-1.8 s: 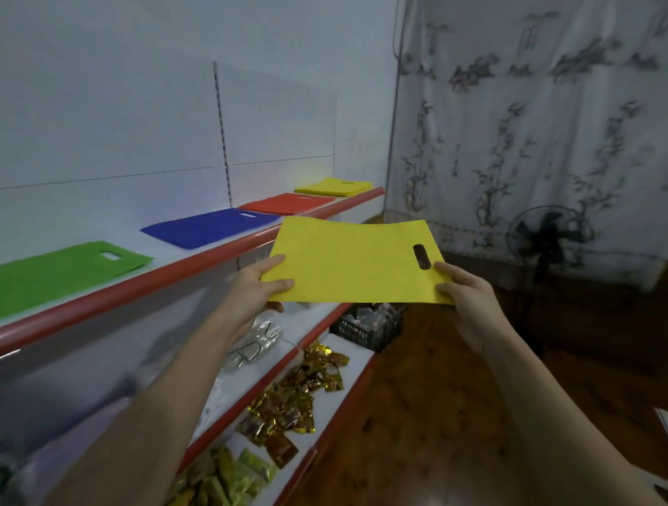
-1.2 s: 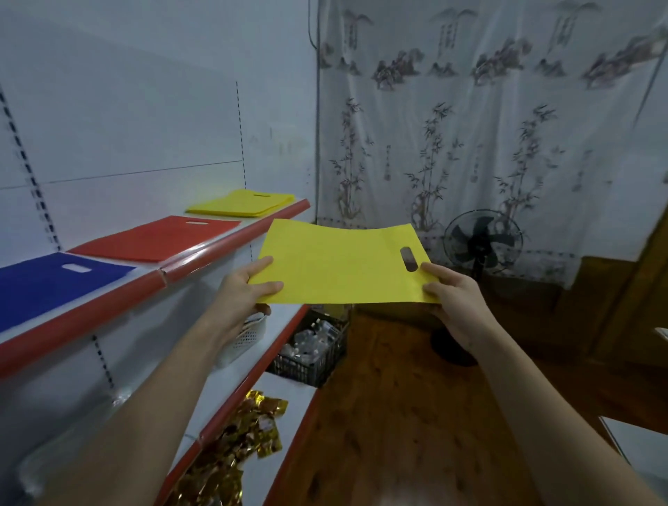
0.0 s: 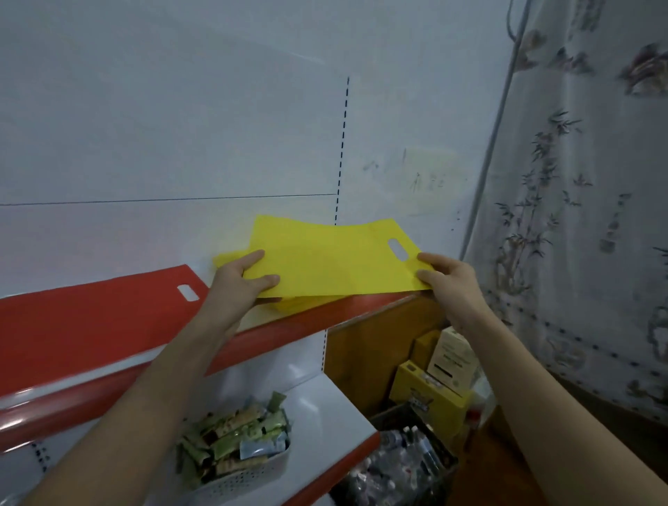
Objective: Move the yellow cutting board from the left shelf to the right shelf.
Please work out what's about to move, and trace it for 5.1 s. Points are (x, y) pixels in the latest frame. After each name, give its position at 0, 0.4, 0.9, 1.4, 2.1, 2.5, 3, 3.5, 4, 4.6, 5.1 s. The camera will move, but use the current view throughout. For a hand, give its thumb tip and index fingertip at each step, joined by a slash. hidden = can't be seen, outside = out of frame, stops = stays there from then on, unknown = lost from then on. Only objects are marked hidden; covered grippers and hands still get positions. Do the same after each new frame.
yellow flat bag with handle slot: (336, 260) (301, 264) (297, 267) (305, 260) stops
left hand: (278, 279)/(263, 251) (267, 278)/(241, 261) (276, 278)/(244, 261) (170, 313)/(151, 319) unknown
right hand: (422, 272)/(419, 258) (371, 251)/(366, 241) (358, 241)/(353, 237) (209, 304)/(206, 316) unknown

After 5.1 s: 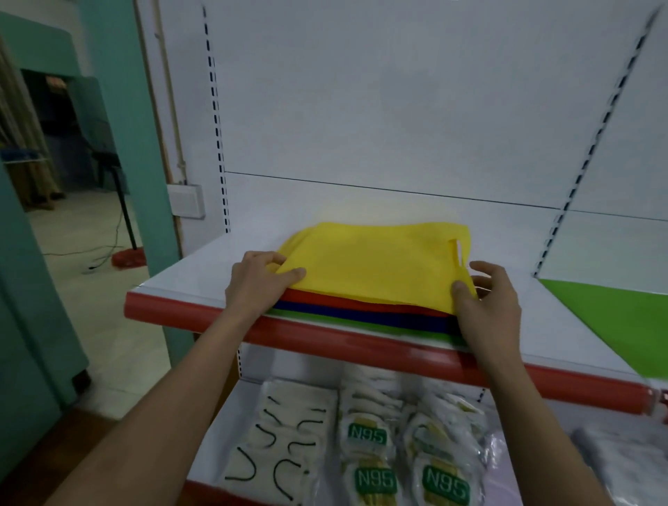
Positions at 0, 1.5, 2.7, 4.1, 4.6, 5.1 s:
yellow flat bag with handle slot: (374, 264) outside hidden outside outside outside
left hand: (304, 268)/(288, 261) outside unknown
right hand: (458, 282)/(469, 263) outside unknown

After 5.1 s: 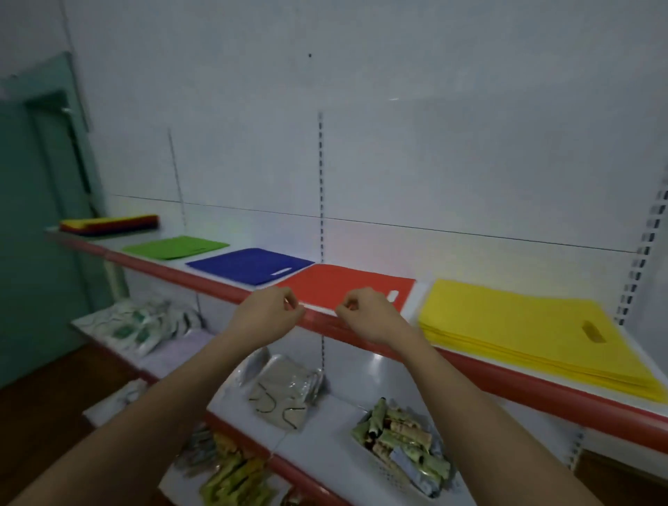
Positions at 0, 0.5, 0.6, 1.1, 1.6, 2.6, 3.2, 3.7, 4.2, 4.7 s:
yellow flat bag with handle slot: (104, 220) (104, 220) (104, 220) (104, 220) (104, 220) (104, 220) (103, 224) (102, 222) (90, 211) (89, 206)
left hand: (304, 305)/(298, 310) (55, 313)/(50, 320) outside outside outside (24, 222)/(27, 224) (81, 221)/(87, 219) (82, 223)/(90, 223) (72, 210)/(75, 211) (74, 206)/(79, 201)
right hand: (339, 309)/(341, 320) (73, 311)/(82, 321) (17, 306)/(28, 316) outside outside (38, 223)/(37, 225) (103, 223)/(114, 220) (102, 222)/(108, 217) (91, 212)/(93, 208) (80, 210)/(89, 204)

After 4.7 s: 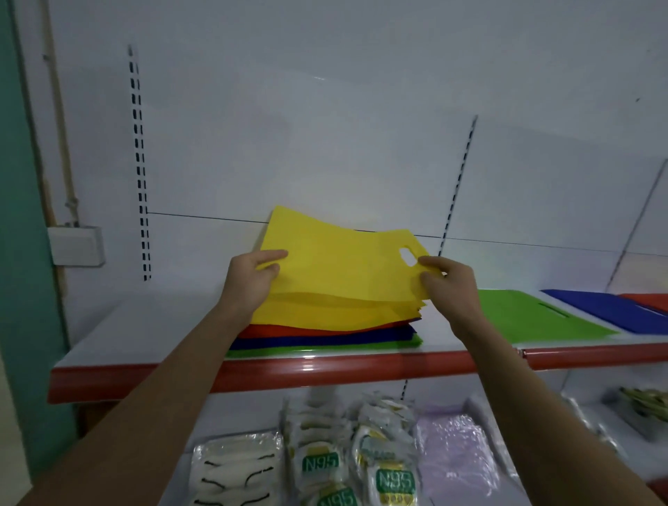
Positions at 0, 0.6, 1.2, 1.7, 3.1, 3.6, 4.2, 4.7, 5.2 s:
yellow flat bag with handle slot: (339, 261) (511, 295) outside outside outside outside stops
left hand: (274, 264)/(286, 248) (460, 297)/(442, 269) outside outside outside outside outside outside outside
right hand: (430, 279)/(419, 261) (620, 345)/(617, 318) outside outside outside outside outside outside outside

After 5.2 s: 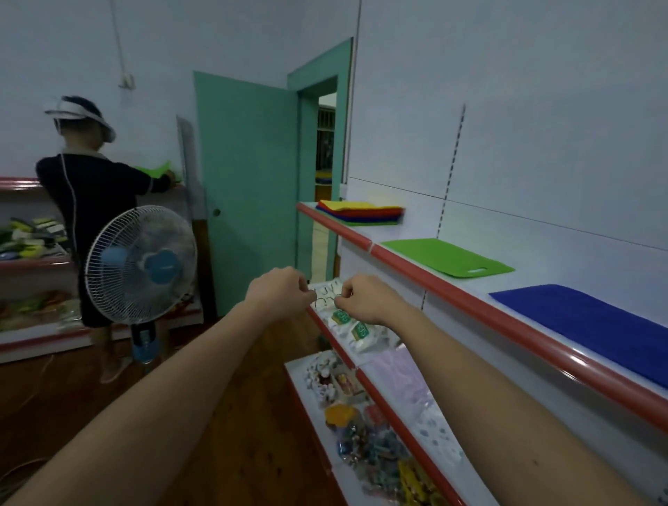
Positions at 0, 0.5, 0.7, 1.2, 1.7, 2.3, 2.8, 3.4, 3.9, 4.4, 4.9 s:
yellow flat bag with handle slot: (357, 206) (357, 206) (357, 206) (357, 206) (357, 206) (354, 209) (357, 208) (352, 188) (361, 199) (370, 237) (409, 345)
left hand: (317, 289)/(306, 294) (301, 233)/(294, 237) (293, 224)/(287, 227) (284, 204)/(283, 206) (307, 191)/(309, 192) (331, 202)/(334, 201) (334, 200)/(336, 201) (329, 183)/(333, 173) (345, 197)/(354, 188) (360, 233)/(379, 220) (405, 309)/(442, 297)
right hand: (335, 298)/(348, 311) (308, 233)/(312, 239) (300, 225)/(303, 229) (290, 207)/(290, 210) (331, 190)/(330, 188) (359, 208)/(366, 209) (363, 210)/(364, 206) (353, 185)/(360, 180) (341, 203)/(353, 196) (327, 243)/(346, 235) (312, 388)/(341, 403)

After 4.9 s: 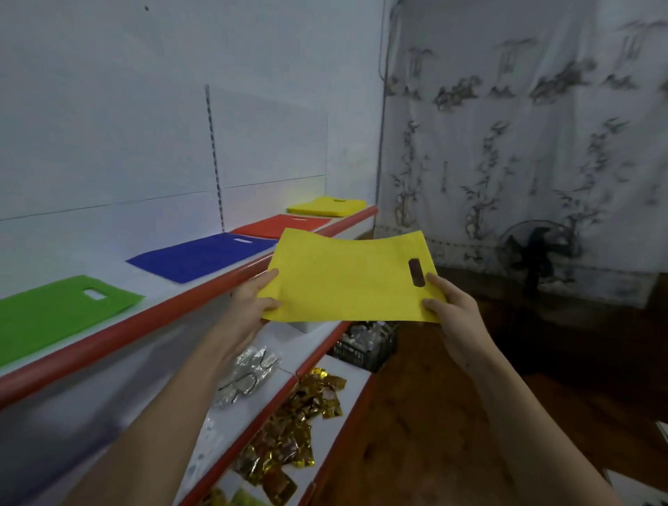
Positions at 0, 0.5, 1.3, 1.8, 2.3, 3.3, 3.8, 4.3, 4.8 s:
yellow flat bag with handle slot: (350, 279) (393, 248) (378, 208) (334, 204) (328, 209) hidden hidden hidden hidden
left hand: (278, 303)/(277, 270) (345, 260)/(344, 242) (359, 217)/(350, 205) (331, 206)/(315, 199) (336, 209)/(317, 207) (370, 254)/(369, 263) (362, 348)/(357, 366) outside unknown
right hand: (425, 298)/(428, 274) (446, 262)/(449, 248) (418, 209)/(418, 203) (363, 193)/(361, 190) (353, 193)/(350, 191) (365, 250)/(360, 258) (343, 340)/(345, 350) (87, 470)/(89, 490) unknown

